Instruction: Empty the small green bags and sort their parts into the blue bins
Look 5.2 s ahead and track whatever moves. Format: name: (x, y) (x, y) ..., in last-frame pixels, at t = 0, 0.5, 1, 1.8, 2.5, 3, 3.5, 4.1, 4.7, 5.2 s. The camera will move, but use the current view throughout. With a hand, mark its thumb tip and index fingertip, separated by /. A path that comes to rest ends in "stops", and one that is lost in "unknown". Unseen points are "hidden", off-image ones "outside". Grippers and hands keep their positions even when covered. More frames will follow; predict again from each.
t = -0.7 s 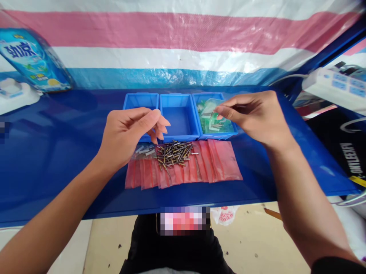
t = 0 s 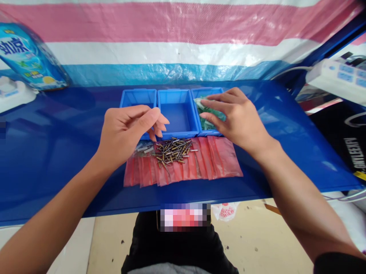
small green bag of white parts: (144, 149) (144, 149) (144, 149) (144, 149) (145, 148) (190, 118) (185, 128) (191, 127) (209, 116) (209, 116)
left hand: (163, 112)/(169, 124) (163, 112)/(167, 123) (161, 111)/(166, 123) (161, 110)/(166, 116) (133, 161)/(144, 155) (179, 106)/(185, 101) (178, 130)/(179, 114) (182, 133)/(181, 94) (141, 106)/(148, 78) (161, 140)/(168, 125)
right hand: (203, 114)/(199, 103) (207, 113)/(203, 106) (214, 122)/(211, 109) (199, 126)/(199, 116) (197, 124)/(183, 112) (202, 120)/(190, 111) (200, 121)/(200, 114) (204, 131)/(195, 124) (211, 111)/(209, 93) (182, 152)/(176, 151)

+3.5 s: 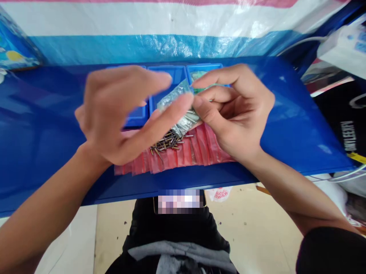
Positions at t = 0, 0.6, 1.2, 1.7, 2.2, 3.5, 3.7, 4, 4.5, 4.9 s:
small green bag of white parts: (178, 109) (185, 108) (206, 94) stops
dark metal pin: hidden hidden hidden hidden hidden hidden hidden (179, 130) (166, 103) (166, 86)
left hand: (170, 110)/(171, 90) (174, 113)/(171, 60) (125, 82)/(126, 38) (153, 125)/(160, 107) (156, 121)/(161, 115) (156, 121)/(164, 117) stops
right hand: (194, 97)/(195, 89) (200, 111)/(188, 101) (209, 91)/(207, 69) (175, 137)/(170, 137) (179, 130)/(173, 132) (180, 140)/(171, 140) (182, 132)/(178, 135) (181, 132)/(181, 130) (188, 112)/(181, 101) (180, 135)/(170, 134)

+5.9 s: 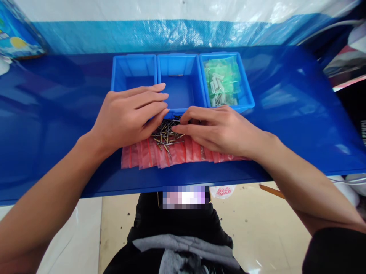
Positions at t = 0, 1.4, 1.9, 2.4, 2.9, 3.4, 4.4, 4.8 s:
dark metal pin: hidden hidden (180, 122) (182, 80) stops
dark metal pin: hidden hidden hidden hidden (178, 123) (179, 80) (174, 83) (174, 83)
dark metal pin: hidden hidden hidden hidden hidden hidden (183, 128) (198, 103)
right hand: (189, 130)/(177, 129) (184, 140)/(175, 141) (190, 123)/(183, 123) (198, 110)/(185, 86) (187, 127)/(179, 128) (202, 101)/(195, 77) (189, 127)/(184, 131) (201, 102)/(196, 80)

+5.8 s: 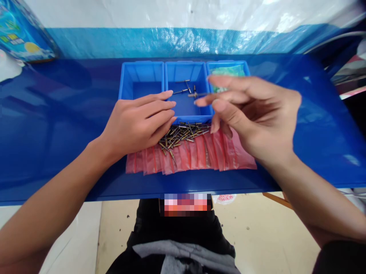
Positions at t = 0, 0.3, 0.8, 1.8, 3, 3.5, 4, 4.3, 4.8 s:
dark metal pin: (193, 95) (179, 87) (179, 87) (179, 87) (179, 87) (179, 87) (179, 87) (179, 87) hidden
dark metal pin: hidden hidden hidden hidden hidden hidden (194, 130) (187, 76) (179, 99)
left hand: (171, 121)/(177, 119) (171, 120)/(176, 120) (171, 121)/(176, 119) (188, 234)/(195, 233) (129, 201)/(136, 193) (187, 108)/(175, 98) (177, 111)/(171, 112) (174, 114)/(173, 111) (172, 111)/(174, 110)
right hand: (213, 109)/(210, 89) (189, 142)/(178, 138) (188, 139)/(181, 137) (191, 140)/(181, 142) (199, 127)/(206, 125) (187, 146)/(177, 143) (196, 133)/(198, 135) (235, 90)/(222, 76) (204, 121)/(195, 118)

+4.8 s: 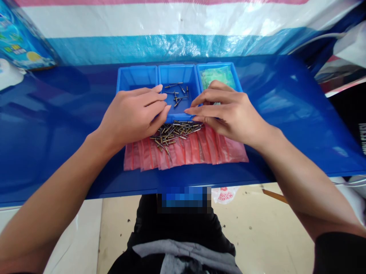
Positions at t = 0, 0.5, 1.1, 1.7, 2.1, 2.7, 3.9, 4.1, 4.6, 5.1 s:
dark metal pin: hidden hidden hidden hidden hidden (177, 132) (185, 109) (181, 105) stops
dark metal pin: hidden hidden hidden hidden hidden hidden hidden hidden (185, 127) (178, 97)
right hand: (195, 117)/(187, 115) (184, 135)/(173, 133) (184, 136)/(174, 135) (185, 126)/(180, 126) (184, 135)/(175, 135) (187, 138)/(180, 138) (191, 128)/(180, 127) (188, 131)/(179, 130) (197, 118)/(178, 124) (190, 128)/(177, 129)

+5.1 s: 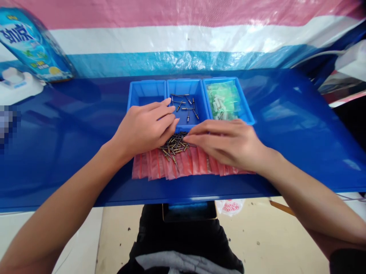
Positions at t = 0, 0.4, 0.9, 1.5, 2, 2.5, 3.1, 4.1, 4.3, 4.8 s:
dark metal pin: hidden hidden hidden hidden (193, 120) (183, 112) (183, 112) (183, 112) (183, 112) hidden
right hand: (199, 139)/(186, 141) (193, 147)/(183, 145) (210, 118)/(203, 106) (189, 149)/(179, 146) (202, 132)/(199, 114) (188, 148)/(177, 144) (218, 115)/(213, 98) (195, 139)/(186, 138) (194, 137)/(188, 140) (202, 134)/(192, 129)

